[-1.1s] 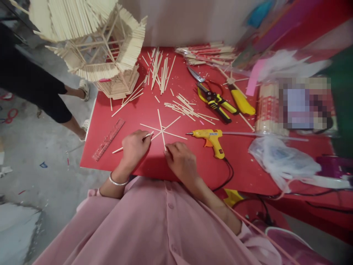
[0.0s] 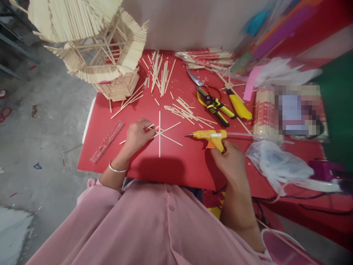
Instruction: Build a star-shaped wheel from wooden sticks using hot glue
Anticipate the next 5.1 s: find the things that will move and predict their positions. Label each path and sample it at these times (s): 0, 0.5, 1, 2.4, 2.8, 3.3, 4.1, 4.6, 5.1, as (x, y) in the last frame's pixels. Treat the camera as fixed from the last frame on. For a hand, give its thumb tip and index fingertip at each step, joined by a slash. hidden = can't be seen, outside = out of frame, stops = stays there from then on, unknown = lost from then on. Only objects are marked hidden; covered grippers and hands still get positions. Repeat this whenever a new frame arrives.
yellow hot glue gun: (213, 138) (175, 121) (172, 126) (181, 126) (181, 127) (180, 127) (183, 126) (185, 125) (186, 126)
left hand: (152, 129)/(154, 132) (157, 132)/(157, 135) (160, 137)/(159, 136) (152, 128)/(151, 131) (152, 128)/(150, 131) (151, 128)/(150, 132) (151, 128)/(149, 132) (151, 128)/(149, 132) (154, 128)/(153, 131)
right hand: (212, 148)/(214, 146) (164, 129)/(171, 126) (162, 133)/(170, 129) (180, 135)/(186, 130) (180, 135)/(185, 130) (180, 135)/(185, 130) (181, 135)/(187, 130) (183, 134)/(189, 128) (182, 134)/(191, 129)

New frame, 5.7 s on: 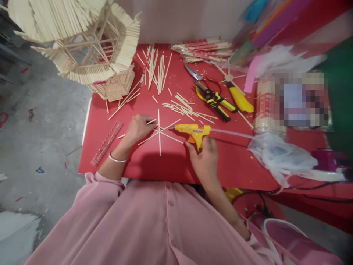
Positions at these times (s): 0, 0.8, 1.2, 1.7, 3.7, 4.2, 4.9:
right hand: (187, 142)/(197, 135) (166, 139)/(164, 138) (166, 139)/(164, 141) (167, 139)/(164, 141) (166, 138)/(164, 140) (166, 138)/(164, 140) (164, 139)/(161, 140)

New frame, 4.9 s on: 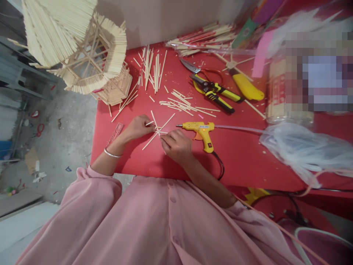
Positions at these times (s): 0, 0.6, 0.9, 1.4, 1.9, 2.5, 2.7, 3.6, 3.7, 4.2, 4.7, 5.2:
right hand: (163, 137)/(161, 138) (162, 138)/(161, 138) (163, 138)/(160, 135) (162, 137)/(158, 133) (162, 137)/(158, 132) (161, 138)/(156, 131) (161, 138)/(155, 130) (161, 138)/(157, 129) stops

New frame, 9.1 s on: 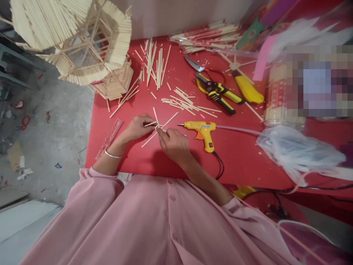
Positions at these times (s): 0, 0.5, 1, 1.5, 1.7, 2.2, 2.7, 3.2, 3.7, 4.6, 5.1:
yellow hot glue gun: (203, 132) (203, 132) (203, 132) (202, 130) (202, 131) (202, 141) (217, 143) (205, 146) (210, 146) stops
yellow and black cutting pliers: (215, 90) (215, 90) (215, 90) (215, 90) (215, 90) (215, 90) (215, 90) (215, 90) (215, 90) (218, 115) (205, 125)
long wooden stick: (138, 129) (134, 128) (129, 136) (132, 146) (132, 145) (129, 137) (133, 138) (136, 138) (133, 138) (140, 138) (143, 139)
left hand: (154, 126)/(156, 127) (150, 123)/(150, 126) (146, 127)/(144, 135) (151, 139)/(149, 142) (148, 138)/(148, 141) (145, 128)/(145, 130) unknown
right hand: (162, 135)/(158, 128) (165, 136)/(162, 132) (184, 141)/(182, 134) (205, 141)/(209, 132) (206, 141)/(209, 135) (206, 149)/(213, 141) (222, 152)/(228, 147) (216, 149)/(217, 140) (217, 100)/(230, 85) (209, 127)/(209, 121) (199, 136)/(199, 127)

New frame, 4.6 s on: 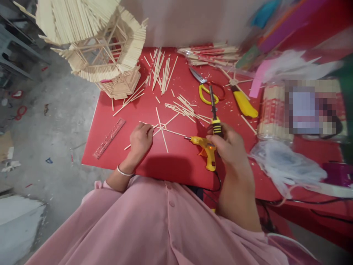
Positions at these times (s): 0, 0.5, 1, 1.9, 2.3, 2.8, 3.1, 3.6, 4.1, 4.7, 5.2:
yellow and black cutting pliers: (216, 124) (204, 132) (202, 137) (161, 147) stops
right hand: (208, 134)/(207, 129) (198, 142)/(198, 134) (200, 149)/(198, 137) (165, 160)/(162, 141) stops

